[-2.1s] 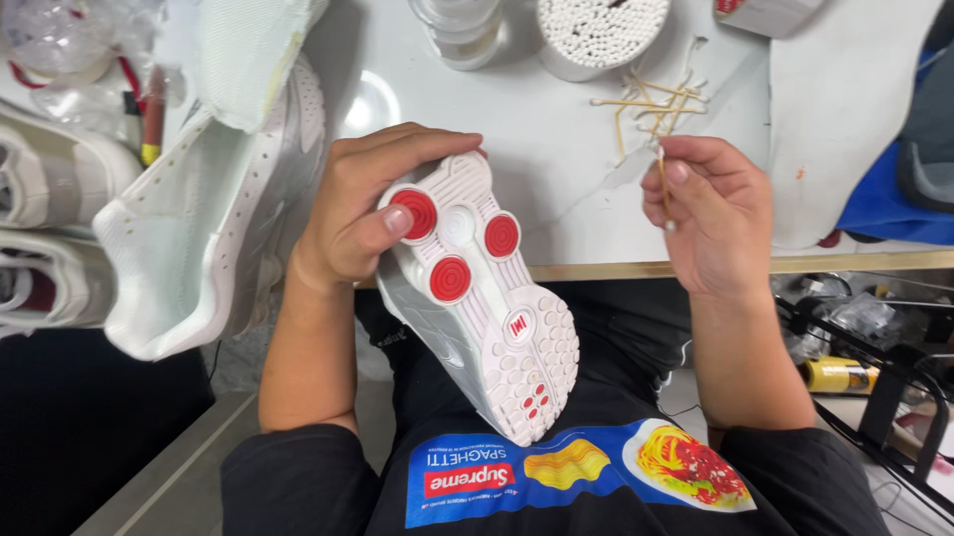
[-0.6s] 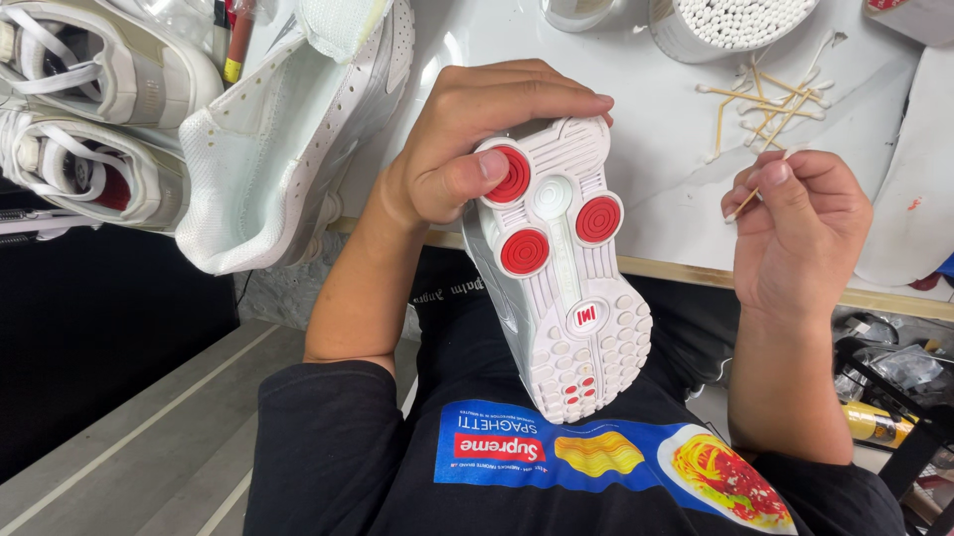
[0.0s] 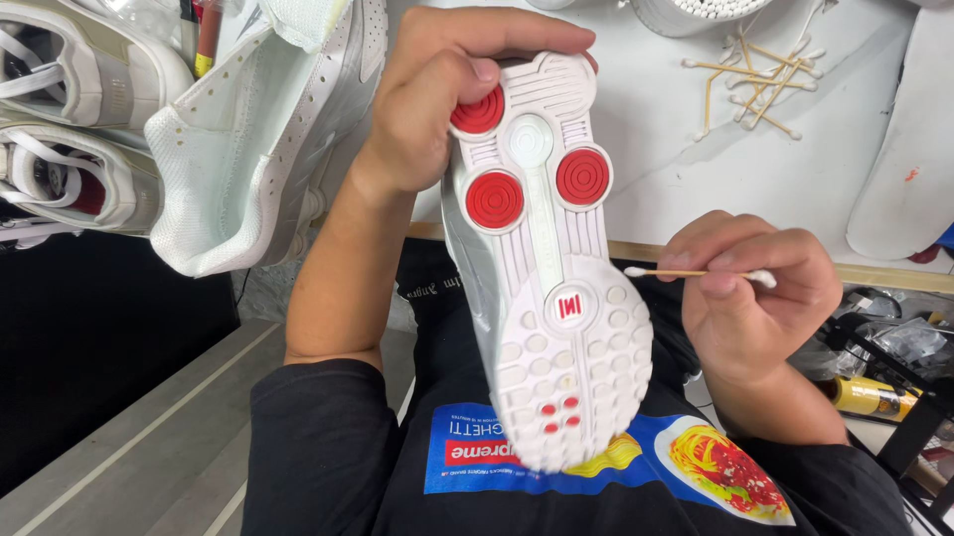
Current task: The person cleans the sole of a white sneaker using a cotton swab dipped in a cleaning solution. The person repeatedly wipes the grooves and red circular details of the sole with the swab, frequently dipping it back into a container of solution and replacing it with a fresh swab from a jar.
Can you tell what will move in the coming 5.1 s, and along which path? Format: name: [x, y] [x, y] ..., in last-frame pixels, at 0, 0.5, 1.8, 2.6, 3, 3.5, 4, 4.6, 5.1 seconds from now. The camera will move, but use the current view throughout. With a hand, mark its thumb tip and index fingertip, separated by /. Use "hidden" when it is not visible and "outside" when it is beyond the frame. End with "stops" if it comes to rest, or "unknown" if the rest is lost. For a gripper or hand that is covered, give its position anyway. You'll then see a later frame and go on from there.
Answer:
white and silver sneaker with red sole circles: [547, 256] [563, 261] [563, 256] [562, 260] [563, 259] [566, 262] stops
wooden cotton swab: [698, 274] [649, 291] [642, 281] [641, 284] [641, 283] [649, 284] stops
left hand: [478, 85]/[568, 51] [507, 96]/[596, 70] [510, 94]/[600, 65] [511, 98]/[599, 69] [510, 95]/[596, 71] [510, 97]/[597, 75] [512, 97]/[600, 71] stops
right hand: [715, 279]/[722, 266] [642, 281]/[646, 265] [626, 270]/[638, 259] [617, 266]/[637, 262] [625, 274]/[640, 269] [633, 270]/[648, 263] [632, 273]/[648, 267] [623, 272]/[642, 267] [622, 275]/[643, 269]

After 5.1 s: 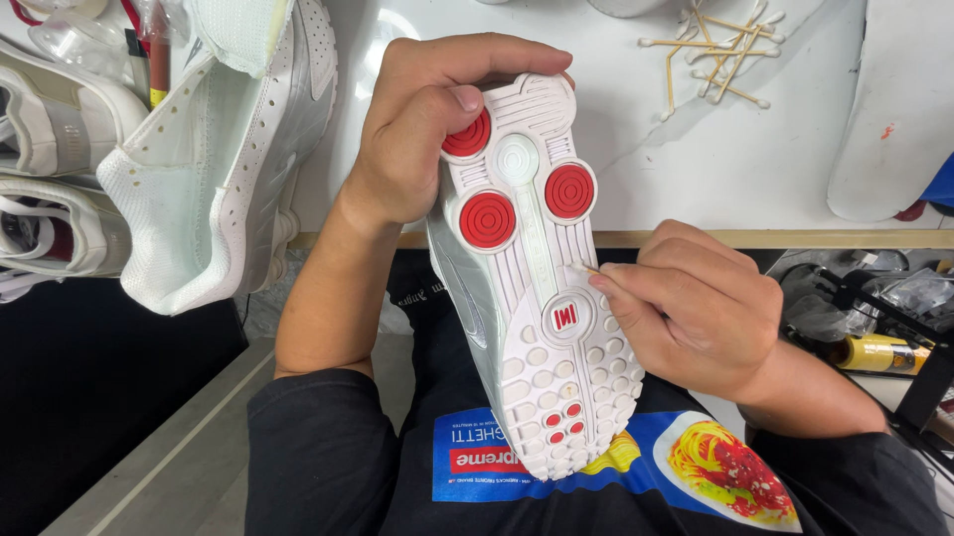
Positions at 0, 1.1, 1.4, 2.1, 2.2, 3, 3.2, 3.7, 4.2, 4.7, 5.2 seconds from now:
white and silver sneaker with red sole circles: [535, 274] [523, 272] [523, 272] [527, 278] [526, 276] [522, 299] [520, 302] [515, 291] [505, 283] stops
wooden cotton swab: [623, 286] [615, 286] [631, 285] [622, 290] [621, 289] [616, 291] [617, 292] [681, 264] [639, 286] [616, 293] [626, 296]
left hand: [460, 110]/[553, 68] [443, 115]/[531, 69] [442, 113]/[527, 73] [445, 121]/[531, 76] [441, 120]/[533, 72] [437, 117]/[523, 79] [433, 117]/[522, 77] [415, 128]/[510, 75] [419, 131]/[512, 69] [422, 136]/[511, 69] [431, 136]/[510, 81]
right hand: [595, 274]/[614, 268] [591, 270]/[607, 265] [608, 269]/[620, 266] [593, 272]/[616, 269] [591, 274]/[615, 268] [586, 271]/[602, 271] [585, 273]/[601, 273] [676, 281]/[665, 272] [616, 272]/[625, 266] [585, 282]/[594, 271] [595, 278]/[608, 270]

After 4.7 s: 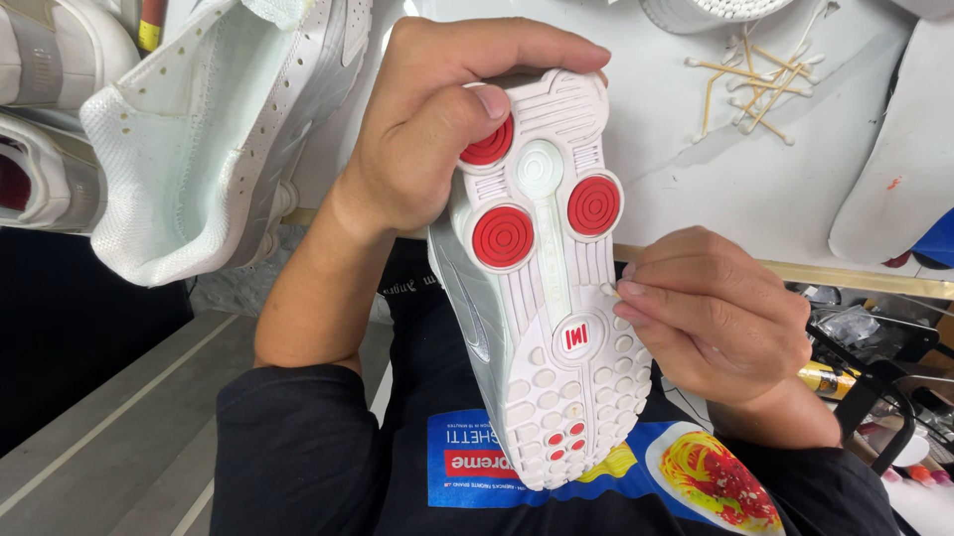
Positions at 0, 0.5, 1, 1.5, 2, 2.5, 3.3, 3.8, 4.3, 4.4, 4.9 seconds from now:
wooden cotton swab: [653, 307] [657, 310] [655, 308] [649, 307] [667, 314] [667, 309] [626, 308] [624, 310] [622, 301] [626, 312] [625, 308]
left hand: [490, 115]/[591, 55] [497, 116]/[585, 68] [495, 109]/[585, 64] [489, 111]/[583, 58] [492, 116]/[578, 65] [493, 114]/[585, 64] [497, 115]/[590, 73] [498, 112]/[594, 66] [505, 119]/[591, 79] [508, 118]/[594, 78] [506, 117]/[601, 70]
right hand: [617, 291]/[635, 282] [624, 287]/[643, 281] [619, 289]/[634, 288] [612, 288]/[627, 283] [630, 293]/[641, 285] [628, 298]/[638, 291] [588, 296]/[604, 283] [587, 292]/[598, 286] [598, 282]/[611, 279] [589, 294]/[603, 292] [592, 286]/[605, 287]

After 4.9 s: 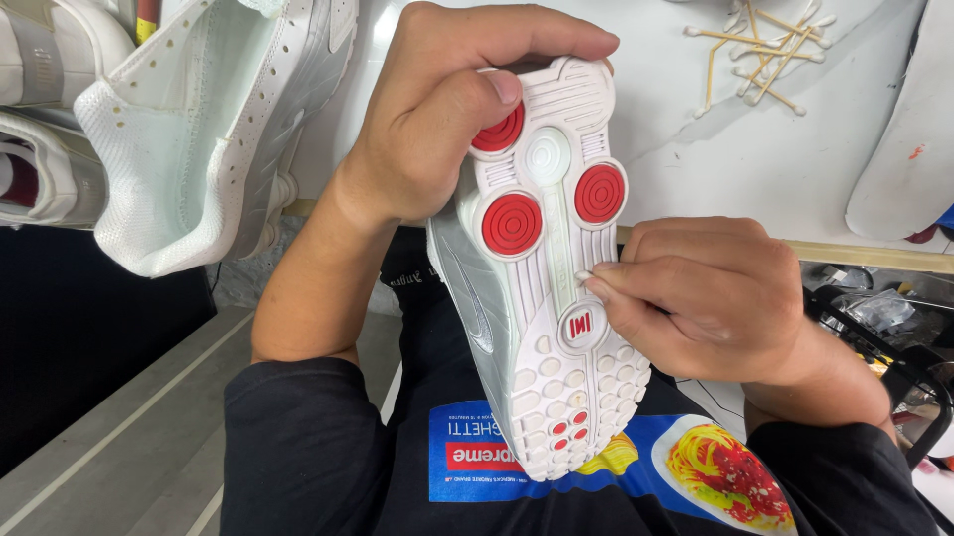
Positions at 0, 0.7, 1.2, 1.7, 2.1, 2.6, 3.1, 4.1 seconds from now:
white and silver sneaker with red sole circles: [549, 270] [550, 272] [557, 268] [556, 266] [554, 267] [556, 266] [552, 266] [558, 222]
wooden cotton swab: [629, 293] [634, 295] [638, 297] [633, 298] [627, 283] [639, 293] [640, 295] [856, 90]
left hand: [499, 99]/[596, 48] [501, 92]/[601, 44] [500, 94]/[601, 37] [500, 103]/[596, 47] [508, 101]/[607, 41] [503, 101]/[601, 49] [497, 96]/[600, 38] [449, 74]/outside
right hand: [594, 272]/[607, 272] [598, 270]/[613, 276] [606, 274]/[627, 279] [595, 278]/[612, 279] [594, 262]/[617, 266] [606, 275]/[628, 279] [608, 277]/[629, 285] [868, 85]/[857, 80]

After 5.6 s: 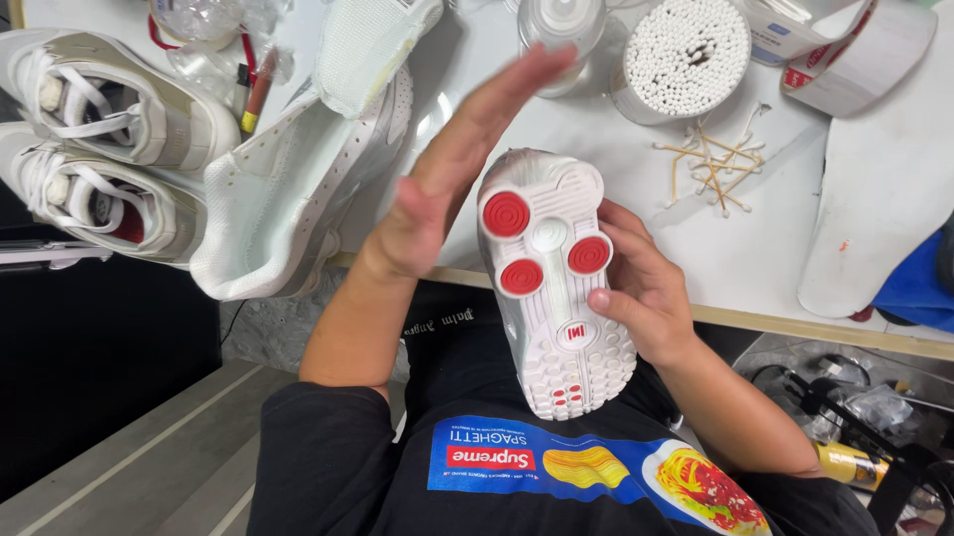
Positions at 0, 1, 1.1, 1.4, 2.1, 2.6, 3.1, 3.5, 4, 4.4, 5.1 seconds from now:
white and silver sneaker with red sole circles: [556, 283] [581, 283] [590, 284] [604, 276] [601, 277] [583, 268] [584, 293] [577, 289] [555, 253] [551, 238] [549, 231]
left hand: [389, 197]/[532, 63] [501, 219]/[562, 134] [505, 221]/[564, 139] [501, 175]/[508, 149] [401, 148]/[397, 122] [458, 165]/[434, 180] [610, 249]/[671, 143] [527, 278]/[638, 166] [520, 252]/[612, 137] [507, 248]/[599, 133] [499, 247]/[593, 127]
right hand: [597, 300]/[597, 225] [669, 313]/[660, 194] [645, 306]/[652, 194] [651, 284]/[639, 208] [647, 285]/[634, 208] [615, 274]/[655, 186] [590, 314]/[667, 202] [737, 67]/[750, 40] outside outside [709, 76]/[720, 60]

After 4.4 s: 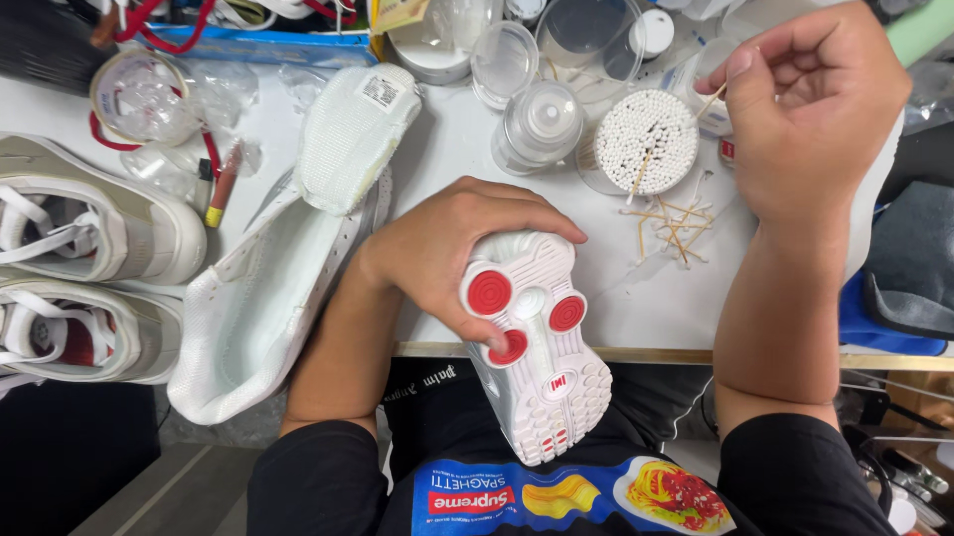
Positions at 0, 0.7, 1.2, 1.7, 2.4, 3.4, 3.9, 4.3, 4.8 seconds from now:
white and silver sneaker with red sole circles: [537, 342] [537, 340] [539, 340] [535, 338] [524, 333] [511, 317] [515, 325] [516, 328] [502, 321]
wooden cotton swab: [717, 92] hidden hidden hidden [651, 207] [641, 74] [597, 77] [576, 84] [559, 86]
wooden cotton swab: [639, 176] hidden hidden [568, 175] hidden hidden hidden hidden hidden
left hand: [496, 354]/[570, 240] [489, 357]/[567, 239] [491, 361]/[572, 244] [489, 359]/[569, 246] [479, 338]/[550, 224] [475, 313]/[510, 169] [484, 325]/[537, 204] [499, 321]/[544, 212] [499, 306]/[533, 210]
right hand: [744, 53]/[747, 53] [651, 167]/[660, 156] [551, 212]/[564, 184] [557, 201]/[579, 210] [648, 171]/[627, 155] [646, 49]/[627, 55] [582, 87]/[580, 83] [562, 88]/[568, 90] [556, 90]/[551, 96]

